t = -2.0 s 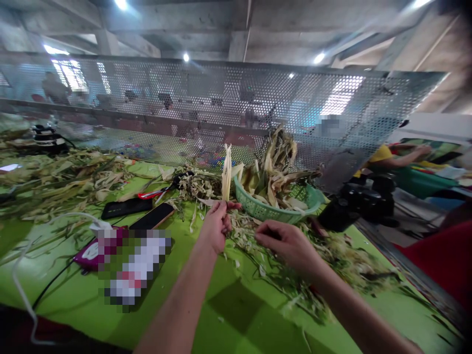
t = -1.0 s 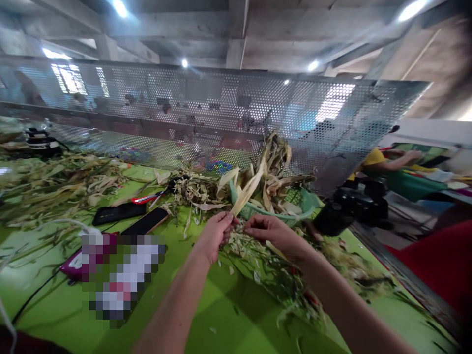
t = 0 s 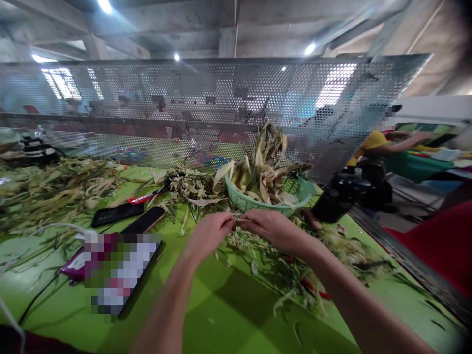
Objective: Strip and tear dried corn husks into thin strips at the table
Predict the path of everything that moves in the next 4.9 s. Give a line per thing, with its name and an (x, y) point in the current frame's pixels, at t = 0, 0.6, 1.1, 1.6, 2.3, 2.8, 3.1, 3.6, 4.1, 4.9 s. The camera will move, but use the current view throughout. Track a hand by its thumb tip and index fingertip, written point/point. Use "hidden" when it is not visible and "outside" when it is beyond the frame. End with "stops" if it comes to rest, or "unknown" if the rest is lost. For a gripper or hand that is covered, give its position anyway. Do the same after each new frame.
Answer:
pale dried corn husk: (239, 220) (277, 189) (237, 211) (230, 230) (232, 210) (242, 218) (216, 205) (234, 211) (233, 214) (255, 219)
left hand: (236, 223)/(235, 232) (212, 201)/(216, 204) (238, 212)/(243, 218) (231, 208)/(235, 215) (237, 216)/(240, 225) (242, 224)/(241, 236) (223, 207)/(222, 220) (239, 216)/(238, 225) (228, 222)/(232, 232) (251, 233)/(255, 244)
right hand: (242, 224)/(246, 232) (275, 184)/(273, 197) (237, 210)/(239, 226) (238, 221)/(246, 233) (240, 216)/(239, 215) (255, 201)/(255, 204) (249, 211)/(246, 211) (245, 217)/(239, 215) (259, 224)/(263, 226) (262, 211)/(265, 214)

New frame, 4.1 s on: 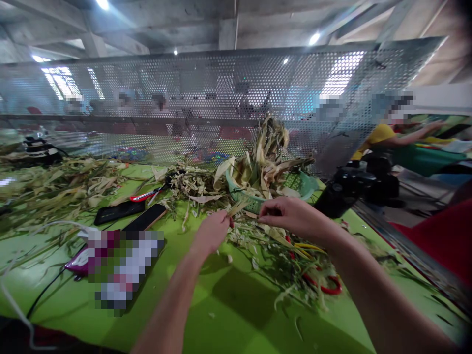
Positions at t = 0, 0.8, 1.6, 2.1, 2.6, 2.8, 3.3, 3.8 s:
pale dried corn husk: (233, 210) (255, 215) (241, 232) (215, 192) (208, 188) (212, 190) (232, 203) (234, 204)
thin corn husk strip: hidden (332, 229) (275, 232) (257, 175) hidden hidden hidden hidden
left hand: (228, 218)/(232, 228) (251, 228)/(255, 240) (238, 236)/(239, 242) (218, 197)/(221, 202) (204, 196)/(208, 201) (209, 197)/(213, 202) (228, 208)/(231, 211) (228, 210)/(230, 218)
right hand: (259, 219)/(264, 222) (262, 207)/(265, 209) (259, 217)/(259, 222) (253, 209)/(256, 212) (232, 240)/(233, 248) (243, 227)/(241, 228) (235, 216)/(233, 211) (239, 219)/(237, 226)

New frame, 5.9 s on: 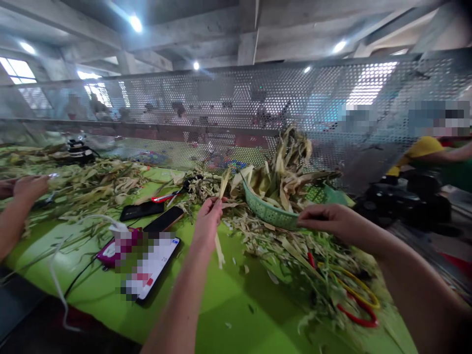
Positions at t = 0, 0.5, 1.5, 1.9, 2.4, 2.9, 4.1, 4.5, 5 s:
pale dried corn husk: (221, 197) (228, 206) (218, 211) (216, 213) (212, 211) (213, 211) (229, 203) stops
scissors with red and yellow handles: (327, 276) (327, 276) (327, 276) (327, 281) (368, 291) (434, 307) (265, 267) (263, 264) (270, 263)
thin corn husk strip: (273, 208) (287, 214) hidden hidden hidden hidden hidden hidden hidden
left hand: (224, 199)/(224, 200) (229, 206)/(229, 211) (221, 205)/(219, 208) (219, 204)/(219, 208) (216, 203)/(215, 206) (216, 204)/(215, 207) (230, 207)/(234, 207) (232, 208)/(232, 210) (230, 209)/(231, 210)
right hand: (299, 223)/(304, 230) (305, 224)/(302, 226) (313, 308)/(295, 285) (349, 300)/(333, 275) unknown

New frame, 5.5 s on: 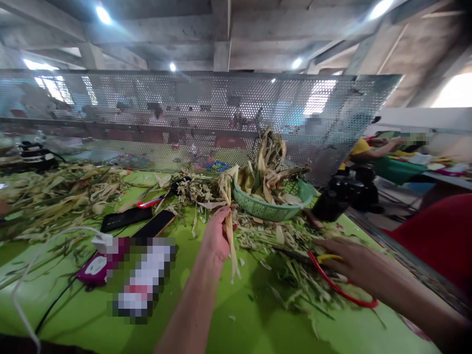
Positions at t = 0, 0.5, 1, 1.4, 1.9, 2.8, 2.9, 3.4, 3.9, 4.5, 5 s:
pale dried corn husk: (229, 221) (235, 217) (238, 210) (250, 231) (248, 261) (248, 261) (249, 261) (241, 256) stops
scissors with red and yellow handles: (302, 262) (334, 274) stops
left hand: (229, 209)/(229, 207) (235, 210)/(232, 208) (244, 210)/(241, 207) (250, 234)/(251, 228) (242, 269)/(253, 261) (247, 264)/(241, 254) (247, 265)/(241, 254) (234, 259)/(235, 264) (246, 256)/(237, 257) (247, 250)/(241, 254) (247, 261)/(244, 258)

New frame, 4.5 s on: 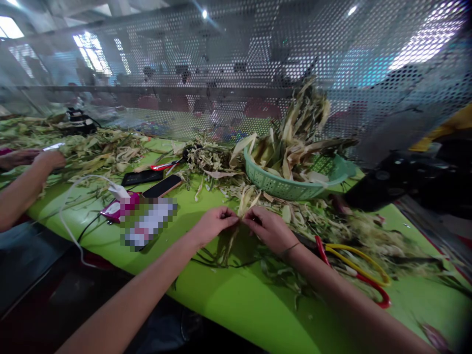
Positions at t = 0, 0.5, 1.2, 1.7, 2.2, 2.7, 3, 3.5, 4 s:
left hand: (241, 219)/(236, 221) (241, 228)/(238, 226) (238, 221)/(236, 221) (237, 222)/(234, 219) (236, 223)/(232, 218) (235, 224)/(233, 218) (231, 222)/(236, 217) (235, 217)/(238, 217) (236, 218)/(236, 218)
right hand: (244, 219)/(247, 223) (238, 220)/(243, 218) (244, 222)/(237, 220) (245, 221)/(243, 224) (245, 226)/(243, 228) (244, 225)/(242, 226) (245, 225)/(244, 226) (243, 220)/(238, 215) (246, 219)/(243, 220)

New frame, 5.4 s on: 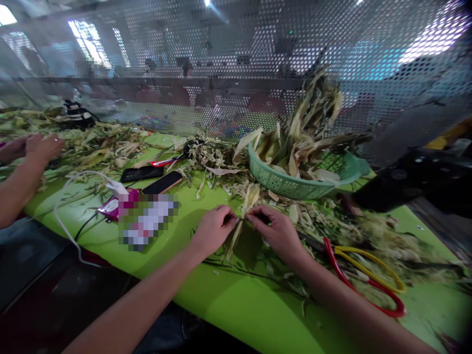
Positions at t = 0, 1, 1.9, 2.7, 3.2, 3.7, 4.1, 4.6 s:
left hand: (237, 219)/(234, 223) (234, 214)/(228, 219) (246, 227)/(240, 221) (244, 223)/(239, 221) (242, 220)/(235, 218) (240, 223)/(235, 218) (237, 222)/(236, 217) (237, 219)/(243, 220)

